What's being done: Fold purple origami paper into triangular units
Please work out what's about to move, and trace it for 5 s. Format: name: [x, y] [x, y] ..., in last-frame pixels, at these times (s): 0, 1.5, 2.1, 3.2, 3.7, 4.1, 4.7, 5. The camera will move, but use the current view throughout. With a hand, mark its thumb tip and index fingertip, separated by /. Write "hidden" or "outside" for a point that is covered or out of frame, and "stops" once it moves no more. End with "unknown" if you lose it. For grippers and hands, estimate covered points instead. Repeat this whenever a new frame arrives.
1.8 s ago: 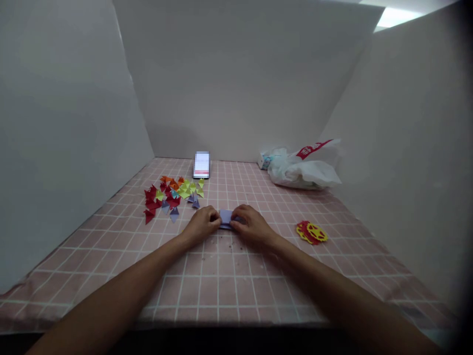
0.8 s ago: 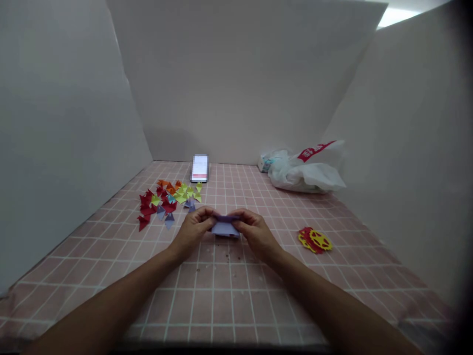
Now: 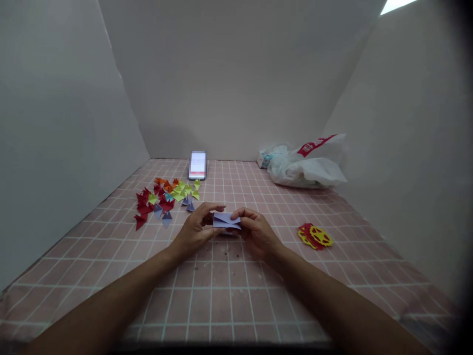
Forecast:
left hand: [221, 226]/[225, 212] [217, 215]/[213, 219] [217, 216]/[210, 220] [217, 217]/[207, 209] [221, 223]/[222, 218] [223, 224]/[220, 234] stops
right hand: [234, 220]/[235, 219] [232, 220]/[238, 225] [231, 220]/[240, 226] [230, 220]/[231, 214] [229, 225]/[227, 213] [226, 226]/[226, 216] [226, 224]/[227, 224] [227, 224]/[232, 230]

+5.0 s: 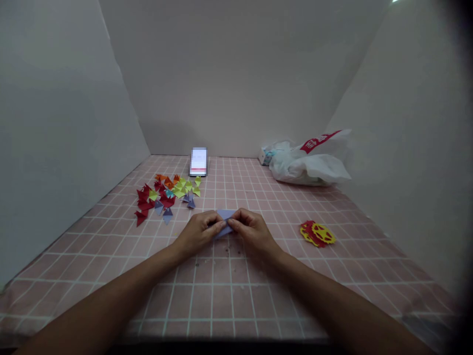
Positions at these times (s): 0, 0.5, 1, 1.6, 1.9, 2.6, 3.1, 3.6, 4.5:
left hand: [226, 222]/[221, 233] [225, 223]/[216, 233] [227, 222]/[217, 232] [228, 223]/[220, 230] [223, 216]/[215, 224] [223, 215]/[216, 225] [223, 216]/[215, 224] [226, 222]/[219, 224] [223, 219]/[220, 218]
right hand: [228, 221]/[233, 227] [226, 220]/[234, 232] [228, 218]/[231, 225] [226, 218]/[231, 231] [224, 224]/[231, 231] [228, 218]/[231, 225] [233, 212]/[235, 222] [228, 221]/[230, 220] [230, 225]/[227, 224]

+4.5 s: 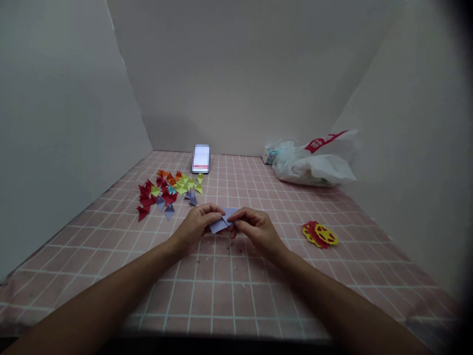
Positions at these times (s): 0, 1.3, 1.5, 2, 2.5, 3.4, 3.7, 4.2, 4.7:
left hand: [226, 216]/[222, 215] [226, 216]/[224, 215] [226, 217]/[224, 214] [227, 215]/[220, 222] [227, 217]/[222, 225] [229, 217]/[221, 225] [229, 219]/[219, 226] [226, 213]/[227, 213] [227, 217]/[223, 220]
right hand: [233, 223]/[230, 222] [229, 220]/[231, 223] [228, 220]/[231, 223] [229, 220]/[231, 223] [228, 220]/[230, 227] [229, 219]/[236, 228] [229, 217]/[234, 230] [233, 215]/[237, 225] [234, 213]/[229, 226]

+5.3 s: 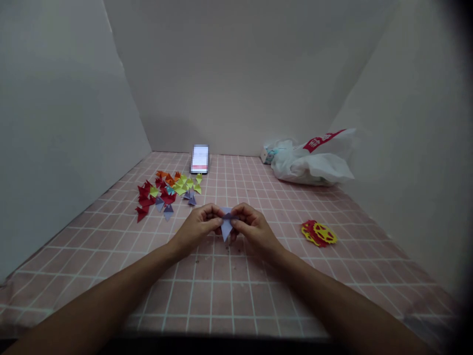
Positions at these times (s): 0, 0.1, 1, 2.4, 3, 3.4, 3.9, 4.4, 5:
right hand: [229, 222]/[232, 218] [230, 222]/[231, 218] [232, 219]/[233, 222] [233, 214]/[229, 215] [230, 215]/[233, 222] [231, 214]/[233, 222] [230, 216]/[231, 225] stops

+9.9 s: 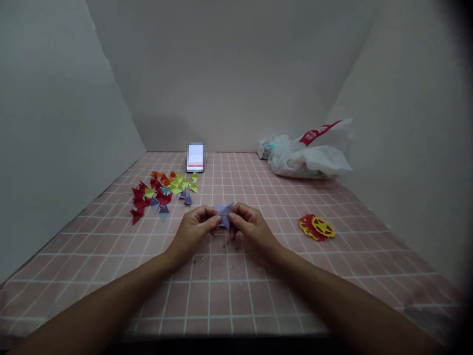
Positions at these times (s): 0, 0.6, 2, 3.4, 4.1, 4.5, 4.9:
right hand: [227, 214]/[229, 221] [226, 215]/[230, 225] [225, 214]/[229, 226] [222, 219]/[224, 227] [222, 221]/[224, 227] [224, 223]/[226, 227] [229, 223]/[234, 229]

